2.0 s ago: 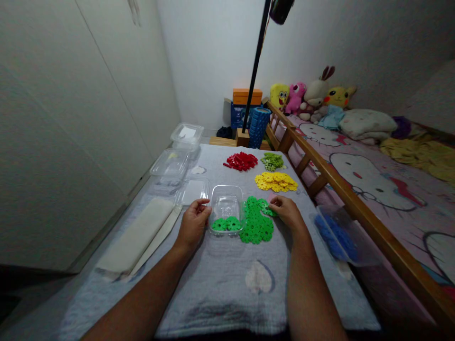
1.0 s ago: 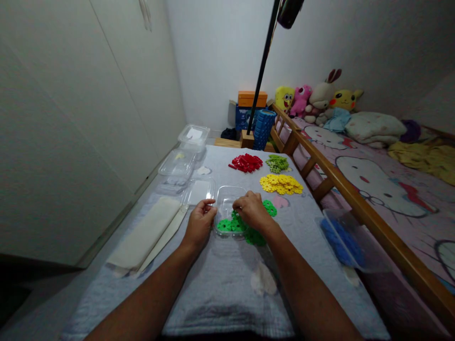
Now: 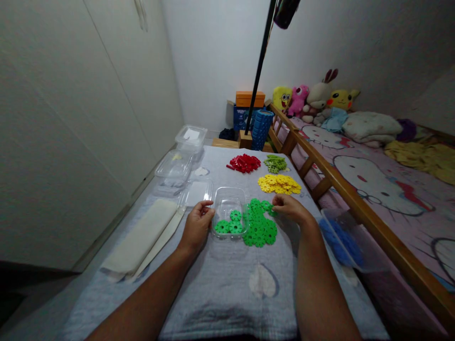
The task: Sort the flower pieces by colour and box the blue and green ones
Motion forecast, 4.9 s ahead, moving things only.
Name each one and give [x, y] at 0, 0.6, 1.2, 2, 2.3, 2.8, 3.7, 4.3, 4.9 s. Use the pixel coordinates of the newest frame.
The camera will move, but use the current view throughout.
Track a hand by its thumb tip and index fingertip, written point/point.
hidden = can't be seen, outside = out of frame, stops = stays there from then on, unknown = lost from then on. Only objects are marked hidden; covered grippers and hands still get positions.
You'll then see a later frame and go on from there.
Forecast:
green flower piece: [271, 210] [237, 212] [227, 206] stops
green flower piece: [265, 205] [265, 205] [266, 205] [236, 214] [235, 212] [235, 212] [235, 212] [235, 212] hidden
green flower piece: hidden hidden hidden hidden hidden hidden [261, 207] [262, 204] [235, 213]
right hand: [274, 210]/[275, 207] [237, 208]/[232, 210] [269, 207]/[266, 204] [239, 210]/[235, 213] [239, 206]/[236, 210] [259, 195]/[254, 194] [259, 205]/[262, 206] [260, 201]/[264, 202] [237, 208]/[234, 208]

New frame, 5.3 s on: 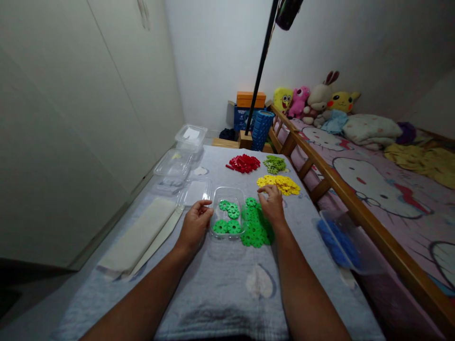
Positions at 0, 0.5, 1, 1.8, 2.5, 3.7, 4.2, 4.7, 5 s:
green flower piece: [251, 202] [251, 202] [240, 198] [225, 213] hidden hidden hidden hidden hidden
green flower piece: hidden hidden hidden [256, 207] [255, 206] [233, 210] [231, 209] hidden hidden
right hand: [260, 194]/[257, 193] [252, 202]/[253, 199] [246, 196]/[244, 195] [263, 202]/[260, 202] [257, 208]/[257, 205] [237, 207]/[234, 207] [255, 196]/[251, 193] [264, 211]/[264, 208] [265, 203]/[264, 203]

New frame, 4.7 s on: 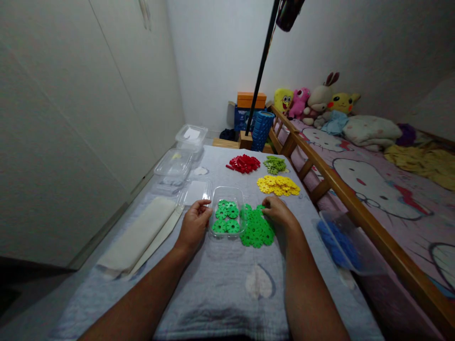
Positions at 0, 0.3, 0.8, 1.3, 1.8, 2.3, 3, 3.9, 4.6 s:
green flower piece: [261, 209] [261, 206] [229, 211] hidden hidden hidden hidden hidden hidden
green flower piece: [247, 208] [247, 208] [247, 208] [247, 208] [247, 209] [249, 206] [231, 215] hidden hidden
green flower piece: hidden hidden hidden hidden hidden hidden hidden [247, 209] [227, 214]
right hand: [264, 212]/[264, 208] [265, 203]/[264, 203] [233, 205]/[231, 204] [254, 198]/[250, 196] [247, 211]/[248, 207] [252, 204]/[253, 204] [234, 211]/[231, 212] [251, 208]/[250, 207] [231, 207]/[228, 209]

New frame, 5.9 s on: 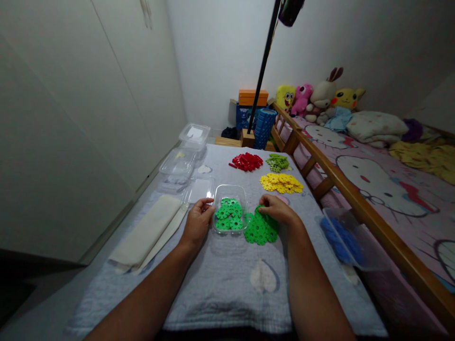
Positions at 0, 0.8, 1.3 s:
green flower piece: [259, 210] [262, 202] [237, 206]
right hand: [261, 211]/[261, 208] [264, 201]/[262, 199] [240, 202]/[237, 201]

